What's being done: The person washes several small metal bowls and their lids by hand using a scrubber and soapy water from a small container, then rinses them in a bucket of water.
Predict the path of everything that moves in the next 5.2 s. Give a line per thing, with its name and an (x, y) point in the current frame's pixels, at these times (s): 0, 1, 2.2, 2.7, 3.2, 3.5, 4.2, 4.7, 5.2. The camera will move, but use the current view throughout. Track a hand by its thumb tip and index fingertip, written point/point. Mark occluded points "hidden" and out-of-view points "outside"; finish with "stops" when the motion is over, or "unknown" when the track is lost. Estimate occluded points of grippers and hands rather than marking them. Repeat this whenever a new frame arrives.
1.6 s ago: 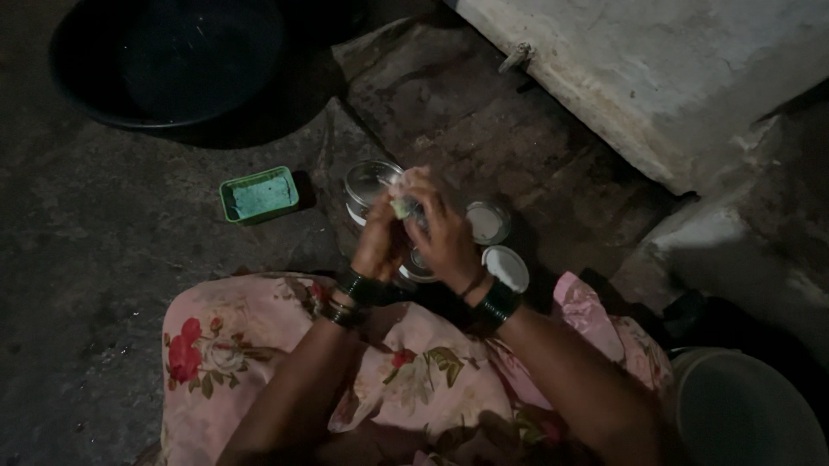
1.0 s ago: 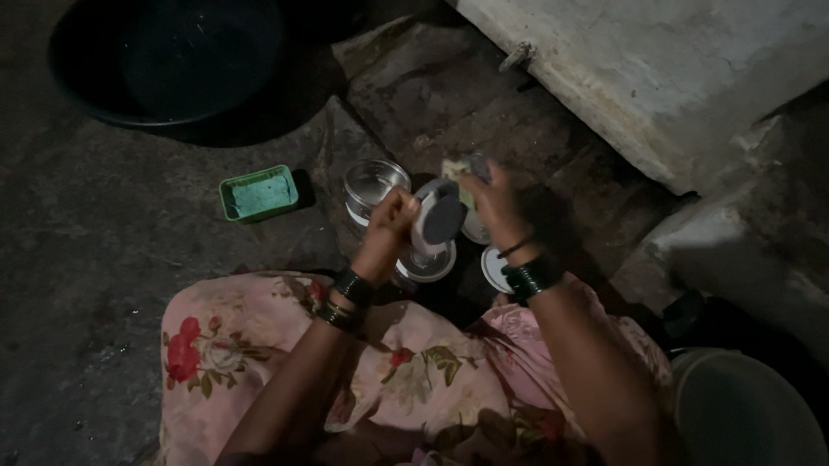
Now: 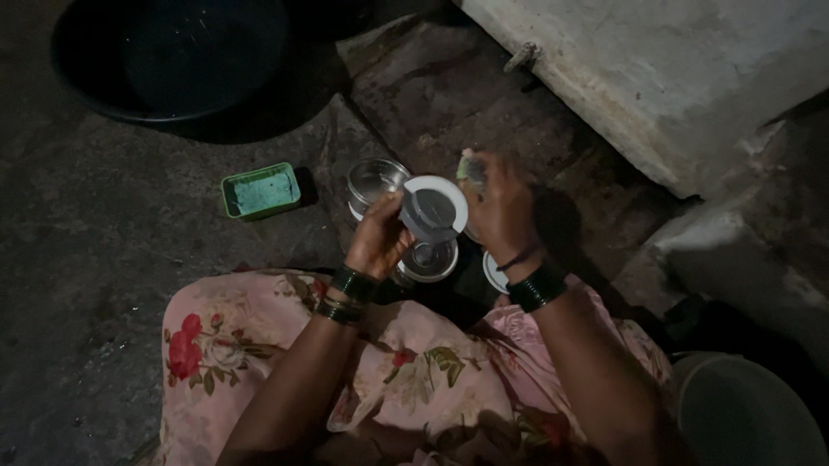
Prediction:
grey lid with white handle: (433, 210) (430, 200) (450, 220) (448, 212) (449, 200) (440, 194) (465, 183) (489, 189) (478, 191)
green and grey scrubber: (471, 170) (416, 214) (477, 170) (478, 169) (473, 153) (449, 166) (522, 186) hidden hidden
left hand: (396, 193)/(408, 194) (401, 197)/(406, 196) (447, 233)/(436, 224) (436, 232)/(428, 216) (445, 210)/(436, 198) (437, 197)/(435, 186) (447, 179)/(433, 171) (470, 186)/(459, 178) (461, 188)/(448, 184)
right hand: (460, 188)/(475, 158) (419, 227)/(415, 198) (467, 174)/(473, 172) (471, 172)/(477, 169) (470, 162)/(483, 141) (451, 176)/(464, 152) (519, 160)/(508, 168) (742, 190)/(745, 193) outside

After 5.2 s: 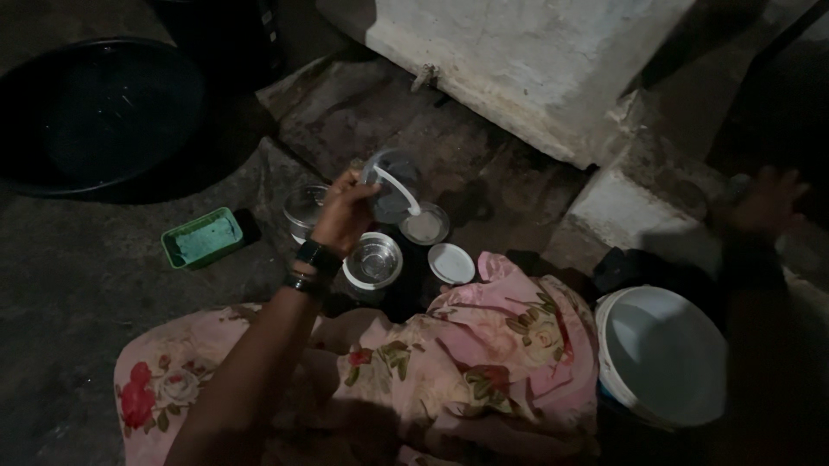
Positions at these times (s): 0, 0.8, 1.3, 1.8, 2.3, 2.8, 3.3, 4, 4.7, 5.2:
grey lid with white handle: (392, 185) (365, 196) (371, 201) (377, 199) (397, 195) (397, 206) (406, 207) (399, 193) (419, 212) (406, 180)
white and blue bucket: (661, 357) (658, 337) (610, 254) (509, 192) (485, 204) (497, 201) stops
left hand: (376, 185)/(364, 184) (346, 195)/(336, 193) (357, 200)/(345, 198) (360, 196)/(353, 196) (371, 177)/(371, 184) (371, 184)/(379, 187) (395, 182)/(394, 185) (374, 175)/(380, 176) (403, 184)/(404, 188) (372, 169)/(391, 177)
right hand: (725, 193)/(733, 200) (664, 186)/(671, 197) (627, 177)/(634, 191) (550, 180)/(558, 196) (519, 191)/(516, 201) (489, 194)/(482, 199) (406, 179)/(408, 173) (494, 173)/(481, 180) (412, 179)/(411, 174) (412, 178)/(418, 171)

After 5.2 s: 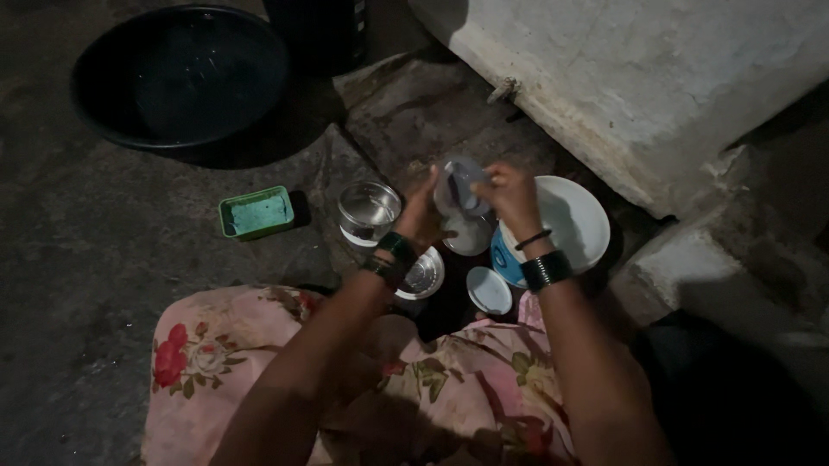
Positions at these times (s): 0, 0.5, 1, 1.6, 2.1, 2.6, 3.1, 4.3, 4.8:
grey lid with white handle: (462, 188) (457, 217) (461, 214) (433, 185) (433, 186) (447, 200) (456, 214) (459, 191) (469, 210)
left hand: (430, 171)/(446, 181) (433, 187)/(445, 197) (452, 193)/(456, 203) (410, 161)/(424, 174) (416, 182)/(406, 176) (425, 197)/(422, 183) (427, 191)/(446, 198) (435, 193)/(427, 198) (444, 203)/(444, 203)
right hand: (471, 188)/(477, 181) (503, 186)/(494, 182) (545, 184)/(539, 184) (445, 211)/(448, 201) (451, 222)/(453, 218) (526, 179)/(520, 181) (523, 169)/(509, 179) (543, 184)/(536, 178) (517, 161)/(498, 170)

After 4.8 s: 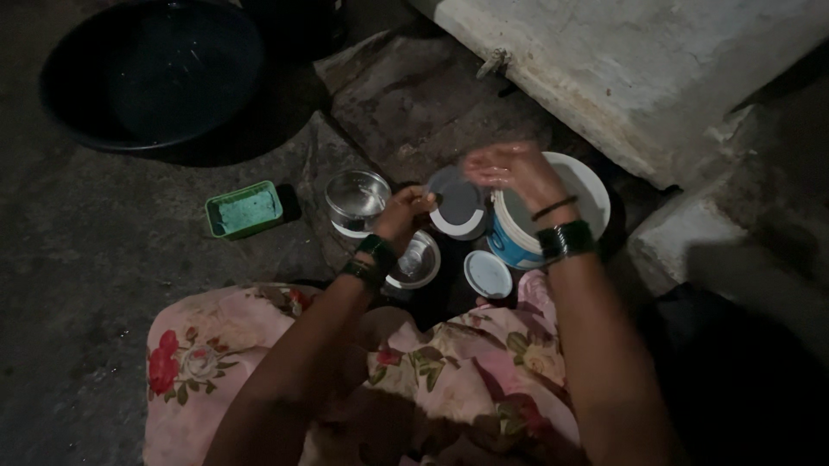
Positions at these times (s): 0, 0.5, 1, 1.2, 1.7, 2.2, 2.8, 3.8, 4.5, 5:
grey lid with white handle: (456, 202) (454, 199) (441, 201) (457, 204) (531, 200) (523, 205) (504, 170) (449, 178) (438, 169) (435, 166)
green soap dish: (244, 210) (244, 210) (244, 210) (244, 210) (244, 210) (244, 210) (244, 210) (244, 210) (238, 210) (275, 234)
left hand: (430, 196)/(430, 196) (430, 193)/(431, 193) (425, 178)/(431, 184) (427, 177)/(432, 187) (419, 214)/(432, 218) (423, 218)/(433, 223) (454, 214)/(461, 223) (420, 207)/(420, 194) (285, 230)/(263, 183) (297, 245)/(276, 211)
right hand: (501, 148)/(483, 158) (553, 169)/(539, 176) (451, 216)/(458, 199) (470, 182)/(468, 180) (550, 177)/(556, 179) (524, 205)/(529, 208) (538, 163)/(538, 159) (476, 166)/(477, 159) (471, 165)/(470, 160) (469, 163)/(469, 156)

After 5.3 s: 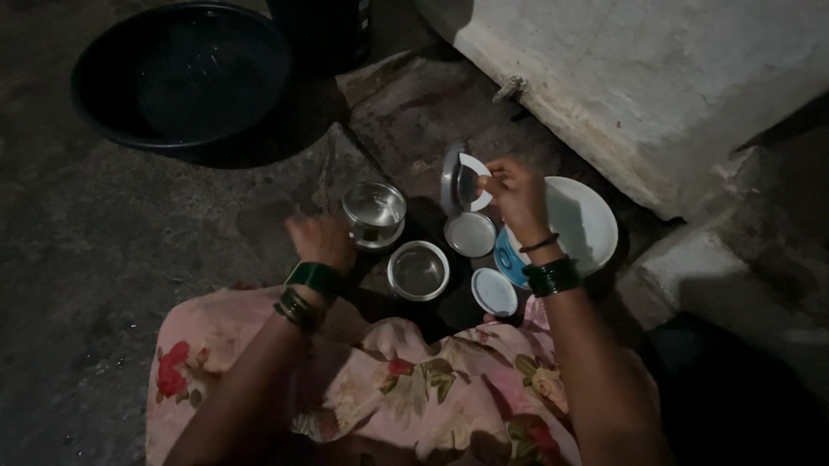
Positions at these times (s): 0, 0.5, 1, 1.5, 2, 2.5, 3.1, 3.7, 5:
grey lid with white handle: (461, 180) (483, 163) (584, 147) (585, 151) (469, 168) (234, 216) (191, 228) stops
small steel bowl: (374, 208) (374, 208) (374, 208) (374, 208) (374, 208) (374, 208) (378, 210) (451, 215) (467, 218)
left hand: (352, 248)/(337, 245) (460, 239)/(455, 235) (539, 232)/(540, 229) (549, 233)/(558, 222) (448, 187)/(438, 179) (242, 208)/(236, 212) (390, 231)/(388, 211) (436, 191)/(439, 194) (454, 204)/(462, 203)
right hand: (481, 180)/(482, 173) (504, 161)/(510, 156) (597, 152)/(604, 147) (592, 157)/(598, 150) (500, 170)/(500, 160) (534, 177)/(537, 168) (550, 189)/(546, 195) (562, 219)/(560, 224) (456, 237)/(478, 174)

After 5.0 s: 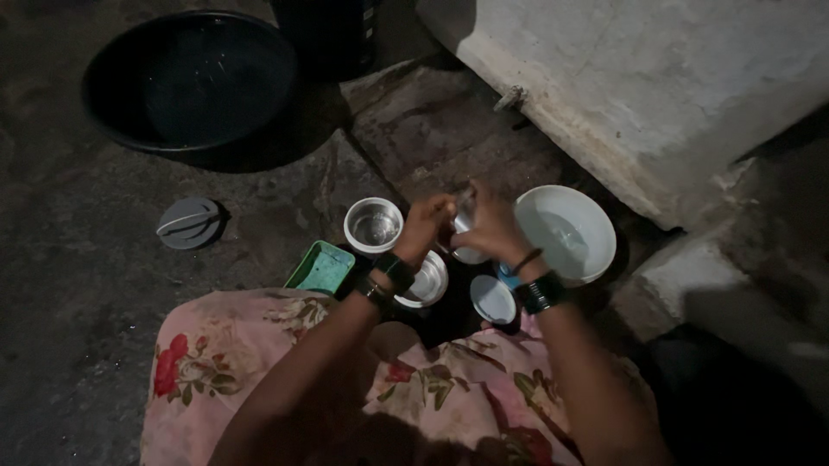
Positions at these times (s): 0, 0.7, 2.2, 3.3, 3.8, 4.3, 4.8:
small steel bowl: (464, 220) (469, 214) (469, 204) (457, 209) (459, 214) (459, 199) (452, 194)
left hand: (451, 205)/(459, 205) (454, 211)/(459, 215) (428, 207)/(440, 203) (430, 187)/(462, 195) (424, 188)/(465, 196) (432, 168)/(460, 192) (418, 172)/(443, 181)
right hand: (452, 238)/(476, 177) (454, 238)/(470, 186) (425, 221)/(446, 181) (516, 183)/(501, 184) (564, 191)/(566, 193) (454, 229)/(457, 217) (445, 234)/(448, 225)

